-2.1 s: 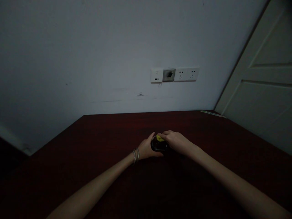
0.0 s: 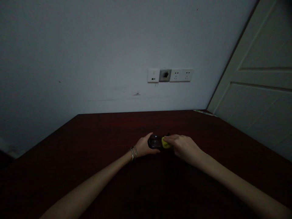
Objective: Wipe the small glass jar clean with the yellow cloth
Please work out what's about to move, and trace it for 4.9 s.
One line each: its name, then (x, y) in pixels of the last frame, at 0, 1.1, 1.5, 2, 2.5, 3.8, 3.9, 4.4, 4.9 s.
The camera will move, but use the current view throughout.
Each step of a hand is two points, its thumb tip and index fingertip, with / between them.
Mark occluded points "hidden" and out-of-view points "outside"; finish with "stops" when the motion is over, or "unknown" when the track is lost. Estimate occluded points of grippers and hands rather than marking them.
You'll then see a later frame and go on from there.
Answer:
yellow cloth with dark backing: (166, 143) (162, 140) (162, 146) (162, 142) (168, 145) (171, 139) stops
right hand: (176, 145)/(163, 140) (171, 146)/(160, 139) (174, 154)/(161, 145) (174, 149)/(160, 140) (171, 148)/(158, 141) (174, 143)/(165, 134) stops

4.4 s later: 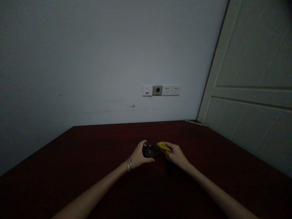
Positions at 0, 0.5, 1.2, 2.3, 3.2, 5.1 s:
yellow cloth with dark backing: (164, 148) (164, 148) (156, 150) (149, 148) (154, 150) (146, 148)
right hand: (167, 152)/(159, 144) (167, 151)/(158, 143) (167, 157)/(153, 147) (156, 153)/(145, 144) (161, 159)/(153, 149) (150, 152)/(141, 147)

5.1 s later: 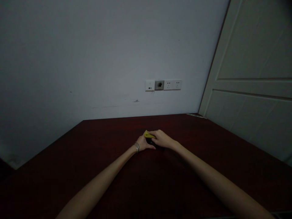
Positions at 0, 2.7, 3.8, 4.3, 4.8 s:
yellow cloth with dark backing: (150, 135) (156, 133) (156, 139) (158, 128) (159, 131)
right hand: (153, 138)/(146, 134) (162, 135)/(154, 135) (158, 145)/(156, 144) (161, 130)/(156, 127) (159, 129)/(156, 126)

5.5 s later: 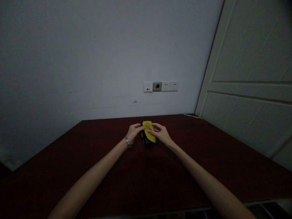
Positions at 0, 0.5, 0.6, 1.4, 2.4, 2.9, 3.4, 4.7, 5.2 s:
small glass jar: (150, 143) (150, 143) (150, 143) (154, 139) (153, 139) (154, 138) (154, 139) (151, 140) (150, 139)
yellow cloth with dark backing: (149, 131) (138, 125) (139, 127) (144, 134) (145, 138) (143, 138) (146, 139) (161, 121) (164, 124)
left hand: (146, 127)/(146, 126) (138, 125)/(138, 120) (138, 127)/(139, 123) (142, 138)/(147, 130) (143, 142)/(149, 139) (145, 144)/(151, 141) (146, 138)/(151, 136) (150, 129)/(146, 118) (152, 148)/(148, 133)
right hand: (148, 131)/(148, 126) (156, 141)/(153, 127) (155, 144)/(152, 129) (150, 146)/(151, 133) (150, 146)/(150, 134) (150, 146)/(149, 135) (149, 146)/(149, 133) (159, 122)/(159, 120) (164, 122)/(163, 122)

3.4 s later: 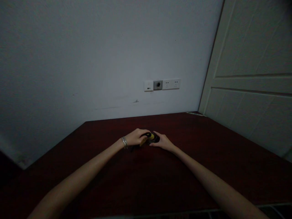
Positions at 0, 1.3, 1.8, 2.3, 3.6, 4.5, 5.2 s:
small glass jar: (155, 138) (152, 139) (151, 138) (151, 138) (144, 128) stops
yellow cloth with dark backing: (147, 138) (161, 120) (166, 123) hidden (151, 125) stops
left hand: (147, 137)/(152, 135) (150, 128)/(147, 118) (154, 147)/(150, 132) (155, 147)/(151, 134) (149, 133)/(144, 127) (151, 136)/(146, 127) (151, 135)/(146, 127)
right hand: (151, 145)/(151, 132) (160, 121)/(160, 119) (165, 121)/(164, 120) unknown

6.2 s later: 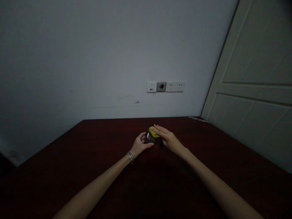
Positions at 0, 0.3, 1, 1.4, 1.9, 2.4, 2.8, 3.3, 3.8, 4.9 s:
yellow cloth with dark backing: (155, 133) (154, 134) (155, 133) (154, 134) (156, 132) (157, 132) (162, 138) (160, 137) (160, 138) (157, 130)
left hand: (153, 144)/(149, 134) (153, 145)/(149, 134) (154, 145)/(150, 135) (155, 147)/(149, 134) (156, 149)/(150, 133) (156, 148)/(150, 132) (156, 148)/(150, 132) (156, 147)/(149, 132) (157, 147)/(149, 132) (156, 143)/(149, 126)
right hand: (163, 137)/(151, 129) (163, 139)/(150, 131) (164, 139)/(151, 128) (165, 141)/(150, 131) (161, 136)/(152, 126) (163, 138)/(153, 126) (160, 129)/(155, 125) (158, 133)/(154, 125) (158, 131)/(153, 126) (156, 127)/(151, 121)

